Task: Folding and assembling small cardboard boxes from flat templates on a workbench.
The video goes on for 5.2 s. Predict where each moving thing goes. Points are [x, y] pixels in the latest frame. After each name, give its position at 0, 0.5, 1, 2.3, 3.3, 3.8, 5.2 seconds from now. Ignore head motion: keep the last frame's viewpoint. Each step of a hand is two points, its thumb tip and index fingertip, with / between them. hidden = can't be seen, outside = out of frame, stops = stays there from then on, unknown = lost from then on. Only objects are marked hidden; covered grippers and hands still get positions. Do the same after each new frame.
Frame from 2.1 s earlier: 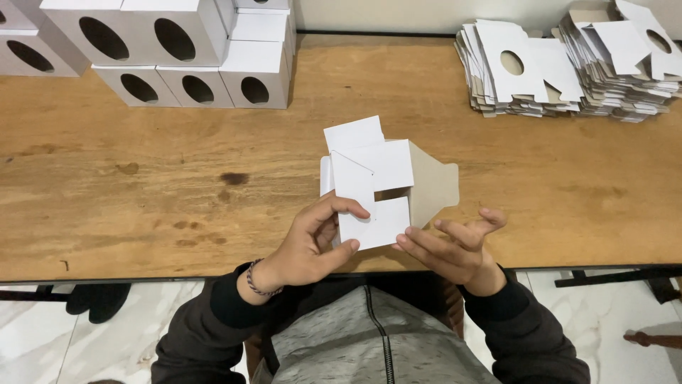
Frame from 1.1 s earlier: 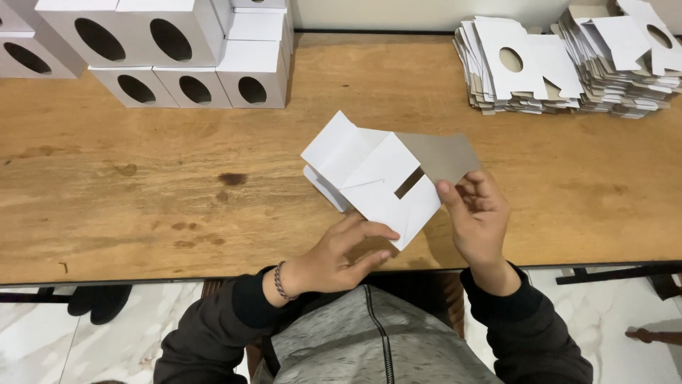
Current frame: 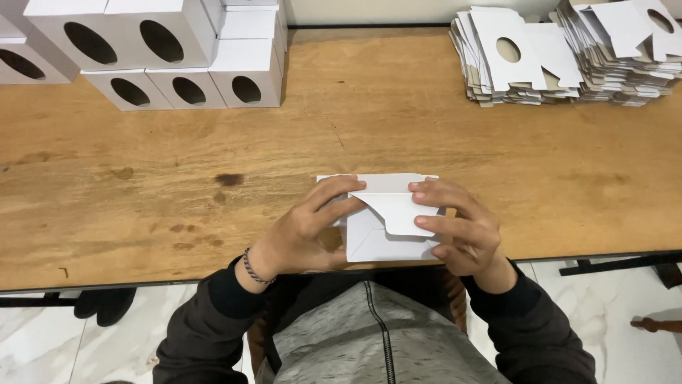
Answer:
white cardboard box with oval window: [386, 215] [386, 216] [383, 215] [360, 168] [357, 178] [365, 182] [334, 171]
left hand: [364, 251]/[368, 206] [366, 251]/[362, 206] [363, 248]/[369, 197] [341, 214]/[323, 147] [349, 211]/[335, 165] [353, 212]/[344, 167] [332, 200]/[293, 163]
right hand: [434, 253]/[416, 225] [416, 222]/[413, 211] [403, 214]/[398, 215] [386, 214]/[403, 184] [386, 209]/[401, 182] [383, 211]/[409, 193] [367, 221]/[379, 242]

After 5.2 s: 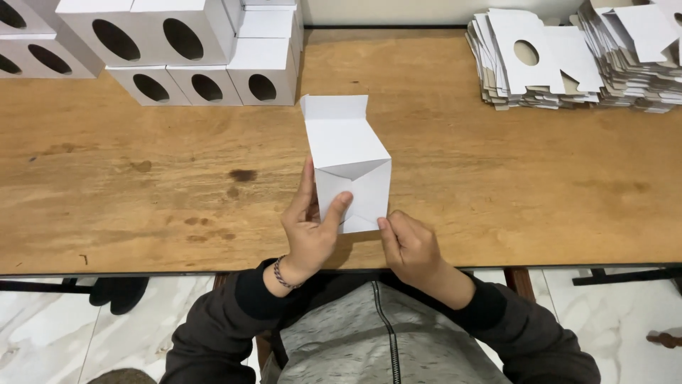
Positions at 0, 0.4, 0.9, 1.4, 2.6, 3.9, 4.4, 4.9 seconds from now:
white cardboard box with oval window: [348, 169] [378, 198] [352, 172] [382, 174] [384, 167] [391, 202] stops
left hand: [346, 198]/[309, 159] [382, 230]/[356, 184] [345, 198]/[308, 155] [371, 217]/[345, 159] [371, 220]/[336, 157] [366, 192]/[372, 186] [353, 184]/[346, 201] [350, 208]/[338, 229]
right hand: [380, 219]/[390, 241] [432, 201]/[423, 223] [379, 226]/[388, 248] [437, 174]/[389, 179] [372, 224]/[451, 156] [424, 168]/[414, 143] [415, 173]/[408, 143] [415, 171]/[412, 138]

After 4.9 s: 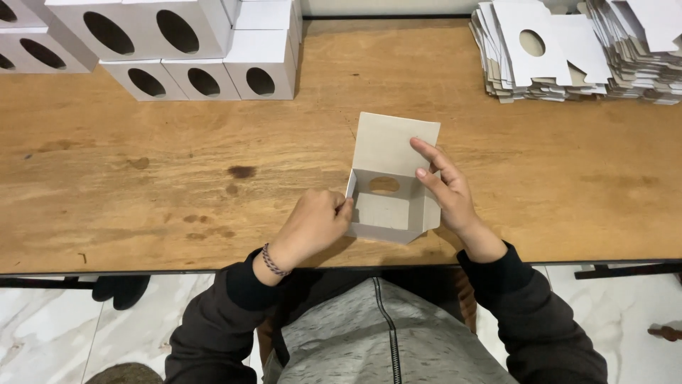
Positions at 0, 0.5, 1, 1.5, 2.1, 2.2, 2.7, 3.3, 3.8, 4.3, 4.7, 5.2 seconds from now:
white cardboard box with oval window: [388, 203] [386, 203] [385, 195] [382, 197] [381, 197] [380, 197] [379, 198] [384, 186] [401, 202] [383, 194] stops
left hand: [350, 205]/[337, 226] [360, 153]/[360, 146] [351, 163]/[358, 141] [351, 165]/[358, 145] [350, 166]/[357, 146] [350, 166]/[357, 145] [350, 166]/[357, 147] [351, 161]/[349, 144] [370, 172]/[367, 151] [359, 123]/[367, 111] [370, 132]/[370, 118] [368, 137]/[377, 124]
right hand: [417, 166]/[413, 133] [424, 165]/[411, 140] [424, 159]/[419, 143] [413, 166]/[420, 187] [414, 186]/[429, 207] [414, 186]/[430, 208] [414, 194]/[435, 218] [427, 154]/[436, 134] [460, 139]/[451, 129] [412, 118]/[406, 112] [413, 144]/[408, 133] [416, 144]/[421, 139]

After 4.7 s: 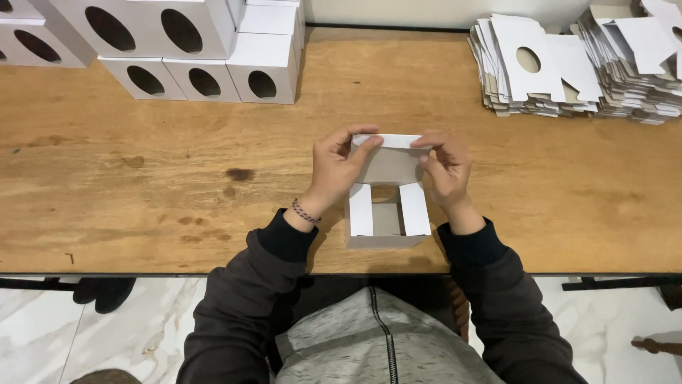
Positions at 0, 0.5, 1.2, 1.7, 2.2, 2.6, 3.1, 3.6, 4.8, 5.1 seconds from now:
white cardboard box with oval window: [388, 207] [388, 205] [403, 180] [396, 196] [392, 196] [392, 195] [390, 175] [391, 173] [388, 168] [378, 177]
left hand: [376, 140]/[377, 126] [375, 145]/[384, 132] [412, 233]/[359, 151] [384, 238]/[369, 174] [386, 238]/[366, 176] [388, 240]/[367, 179] [396, 227]/[360, 178] [369, 181]/[375, 175] [355, 168]/[355, 163] [360, 170]/[360, 141]
right hand: [418, 153]/[413, 142] [420, 153]/[425, 149] [487, 162]/[447, 132] [413, 224]/[398, 165] [379, 230]/[374, 192] [377, 238]/[370, 182] [391, 220]/[384, 159] [387, 190]/[387, 182] [415, 199]/[413, 178] [412, 209]/[400, 188]

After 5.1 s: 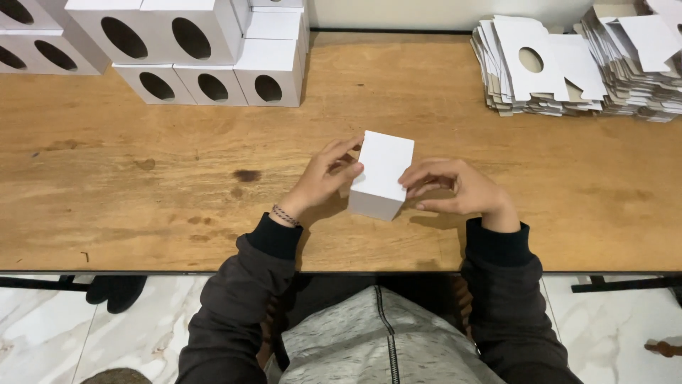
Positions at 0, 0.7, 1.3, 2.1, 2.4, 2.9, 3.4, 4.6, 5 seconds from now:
white cardboard box with oval window: [382, 175] [381, 179] [380, 178] [382, 175] [384, 174] [381, 178] [376, 181] outside outside
left hand: [364, 168]/[364, 140] [379, 204]/[369, 195] [361, 197]/[362, 197] [358, 206]/[360, 162] [355, 211]/[359, 154] [350, 216]/[355, 153] [344, 209]/[339, 179] [252, 25]/[245, 11] [250, 21]/[241, 1]
right hand: [415, 206]/[403, 186] [378, 198]/[384, 194] [404, 194]/[409, 195] [405, 200]/[406, 168] [405, 204]/[407, 173] [395, 217]/[403, 173] [405, 207]/[414, 172] [296, 1]/outside outside

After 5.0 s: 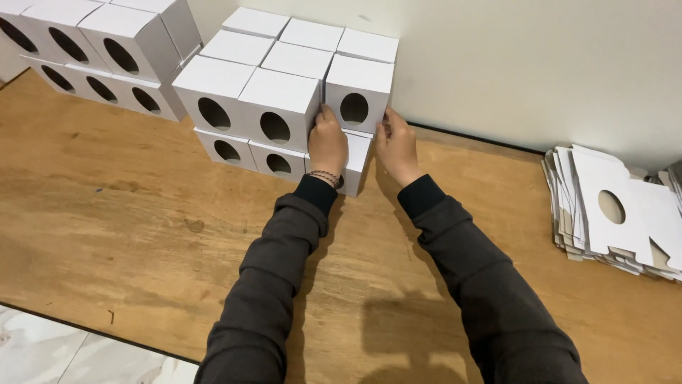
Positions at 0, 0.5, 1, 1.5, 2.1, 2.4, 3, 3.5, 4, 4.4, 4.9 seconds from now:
white cardboard box with oval window: [357, 94] [355, 88] [470, 267] stops
flat white box template with oval cutout: [630, 213] [630, 213] [630, 213] [408, 152] [390, 150] [437, 160] [453, 249] [470, 296] [459, 303] [457, 310] [460, 329]
left hand: [327, 127]/[323, 108] [331, 126]/[326, 107] [356, 142]/[353, 127] [392, 178]/[365, 170] [383, 177]/[354, 159] [420, 197]/[441, 179] [491, 334]/[479, 322] [472, 369]/[463, 347] [492, 363]/[487, 335] outside outside
right hand: [378, 123]/[385, 107] [373, 119]/[380, 105] [383, 139]/[389, 122] [441, 183]/[448, 169] [438, 202]/[446, 183] [491, 214]/[514, 190] [538, 372]/[522, 326] outside/[555, 367] outside/[496, 379] outside outside

